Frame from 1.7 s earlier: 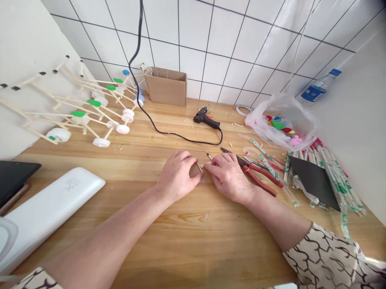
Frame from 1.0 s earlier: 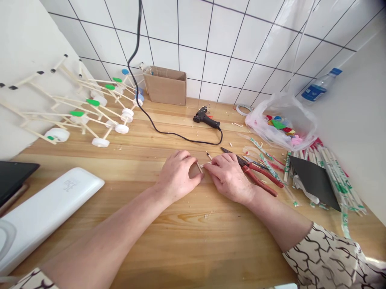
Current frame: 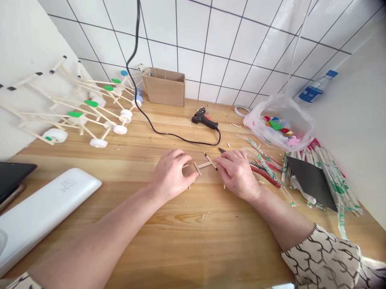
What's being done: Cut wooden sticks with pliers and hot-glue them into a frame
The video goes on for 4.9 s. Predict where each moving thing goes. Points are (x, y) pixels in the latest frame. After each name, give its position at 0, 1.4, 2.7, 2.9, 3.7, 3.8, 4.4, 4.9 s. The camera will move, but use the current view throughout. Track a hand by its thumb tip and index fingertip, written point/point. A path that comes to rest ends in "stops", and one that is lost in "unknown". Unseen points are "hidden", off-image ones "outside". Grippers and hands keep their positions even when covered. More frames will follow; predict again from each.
left hand: (195, 169)/(192, 162) (199, 172)/(195, 167) (187, 161)/(186, 161) (182, 160)/(181, 162) (178, 172)/(176, 176) (177, 172)/(176, 176) (175, 165)/(179, 168) (179, 163)/(182, 168)
right hand: (220, 163)/(212, 163) (210, 171)/(201, 169) (226, 158)/(227, 164) (229, 158)/(238, 170) (231, 179)/(227, 182) (229, 179)/(226, 184) stops

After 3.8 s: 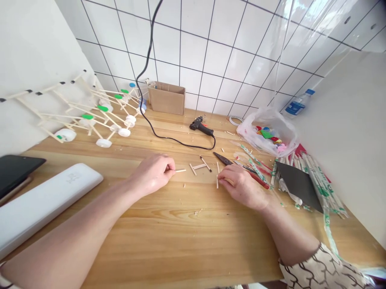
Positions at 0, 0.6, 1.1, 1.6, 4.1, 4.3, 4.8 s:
short wooden stick: (180, 171) (184, 163) stops
left hand: (173, 171)/(172, 175) (172, 164)/(176, 167) (176, 163)/(179, 168) (176, 165)/(177, 171) (158, 177)/(159, 179) (165, 177)/(163, 181) (179, 166)/(178, 169)

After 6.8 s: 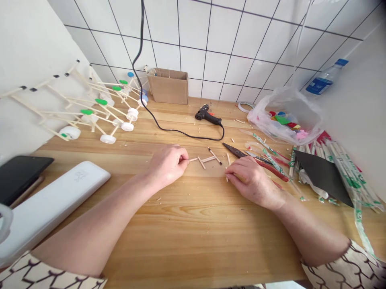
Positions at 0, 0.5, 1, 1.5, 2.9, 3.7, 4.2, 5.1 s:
right hand: (229, 174)/(227, 179) (231, 173)/(229, 178) (237, 167)/(233, 172) (238, 165)/(233, 170) (246, 159)/(245, 166) (238, 161)/(240, 171) (234, 166)/(233, 169) (232, 167)/(231, 171)

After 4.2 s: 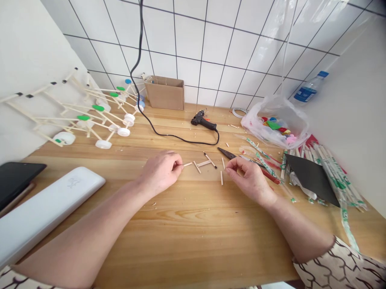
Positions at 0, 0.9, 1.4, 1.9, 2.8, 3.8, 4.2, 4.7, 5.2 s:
short wooden stick: (221, 177) (221, 177) (221, 177) (221, 177) (221, 177) (201, 191) (192, 177) (193, 174) (194, 174)
left hand: (181, 166)/(179, 170) (180, 165)/(180, 169) (181, 164)/(181, 169) (181, 164)/(181, 169) (186, 164)/(185, 169) (193, 190)/(192, 199) (183, 177)/(181, 185) (185, 173)/(184, 181) (186, 173)/(185, 182)
right hand: (228, 170)/(227, 173) (226, 170)/(226, 174) (226, 170)/(226, 175) (227, 171)/(226, 174) (228, 174)/(223, 177) (216, 185)/(213, 189) stops

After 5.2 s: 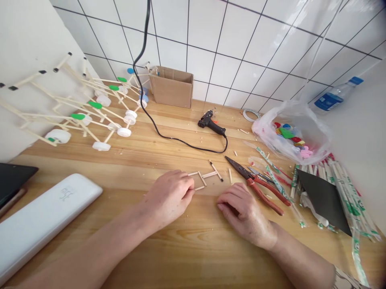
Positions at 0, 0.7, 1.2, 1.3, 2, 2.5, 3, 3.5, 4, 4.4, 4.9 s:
short wooden stick: (198, 189) (197, 190) (199, 193) (200, 196) (206, 211) (204, 214) (203, 217) stops
short wooden stick: (230, 175) (230, 175) (230, 175) (230, 175) (225, 203) (215, 213) (194, 183) (193, 178) stops
left hand: (190, 187)/(188, 196) (186, 184)/(189, 191) (190, 190)/(189, 201) (189, 193)/(188, 205) (198, 207)/(195, 218) (211, 209)/(208, 218) (187, 181)/(186, 188) (184, 176)/(183, 184) (183, 175)/(182, 183) (180, 173)/(180, 178) (182, 178)/(184, 177)
right hand: (222, 204)/(218, 208) (228, 195)/(224, 198) (239, 181)/(231, 178) (238, 184)/(229, 182) (233, 200)/(233, 207) (221, 210)/(221, 219) (221, 208)/(216, 203) stops

